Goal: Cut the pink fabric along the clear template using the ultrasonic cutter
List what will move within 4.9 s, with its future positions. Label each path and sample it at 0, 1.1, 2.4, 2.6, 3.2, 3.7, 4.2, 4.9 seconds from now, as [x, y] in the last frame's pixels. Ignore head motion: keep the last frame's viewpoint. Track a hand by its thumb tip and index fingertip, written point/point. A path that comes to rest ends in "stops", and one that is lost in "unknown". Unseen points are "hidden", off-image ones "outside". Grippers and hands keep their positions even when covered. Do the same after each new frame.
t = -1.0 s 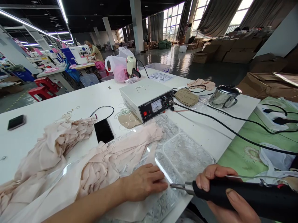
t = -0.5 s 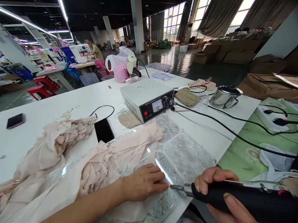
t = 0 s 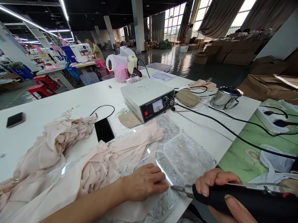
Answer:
black handheld ultrasonic cutter: [242, 202] [252, 207] [257, 208] [257, 209] [253, 207] [250, 206] stops
single pink fabric piece: [140, 203] [142, 200] [145, 196] [145, 196] [145, 196] [146, 197] stops
left hand: [164, 186]/[166, 187] [165, 184]/[167, 183] [159, 178]/[164, 183] [159, 179]/[164, 182] [159, 179]/[164, 178] [159, 179]/[165, 180] [160, 182]/[167, 180] [159, 184]/[167, 181]
right hand: [232, 192]/[220, 187] [231, 196]/[222, 189] [230, 196]/[221, 189] [232, 198]/[224, 189] [223, 195]/[220, 189] stops

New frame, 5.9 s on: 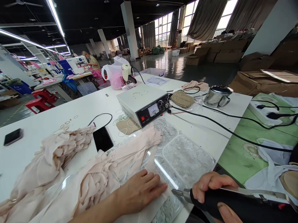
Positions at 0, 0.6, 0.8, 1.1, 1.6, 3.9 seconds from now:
black handheld ultrasonic cutter: [242, 205] [234, 200] [233, 199] [233, 200] [237, 204] hidden
single pink fabric piece: [148, 208] [148, 207] [148, 207] [148, 207] [149, 208] [154, 196]
left hand: [156, 190]/[166, 185] [157, 191]/[166, 186] [157, 191]/[166, 185] [157, 190]/[166, 185] [157, 191]/[165, 185] [162, 205]/[171, 189]
right hand: [219, 195]/[215, 190] [213, 191]/[211, 185] [210, 190]/[209, 186] [210, 190]/[207, 186] [217, 193]/[213, 188] unknown

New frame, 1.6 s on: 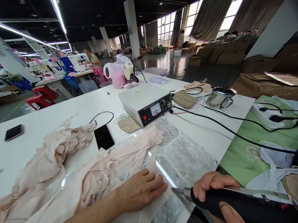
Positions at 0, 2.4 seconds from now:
single pink fabric piece: [150, 206] [155, 195]
left hand: [158, 190]/[167, 184] [163, 204]/[172, 189]

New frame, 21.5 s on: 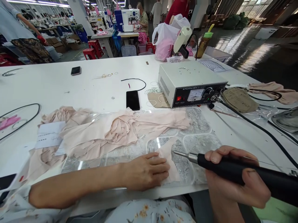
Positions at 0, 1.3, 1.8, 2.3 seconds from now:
black handheld ultrasonic cutter: [247, 174] [250, 165] [251, 168] [263, 167]
single pink fabric piece: [167, 164] [163, 168] [156, 173] [154, 171]
left hand: [162, 183]/[166, 176] [161, 179]/[168, 175] [169, 160]/[166, 157] [172, 164]/[174, 156]
right hand: [243, 170]/[232, 155] [233, 158]/[228, 147] [235, 160]/[230, 148] [238, 155]/[231, 145]

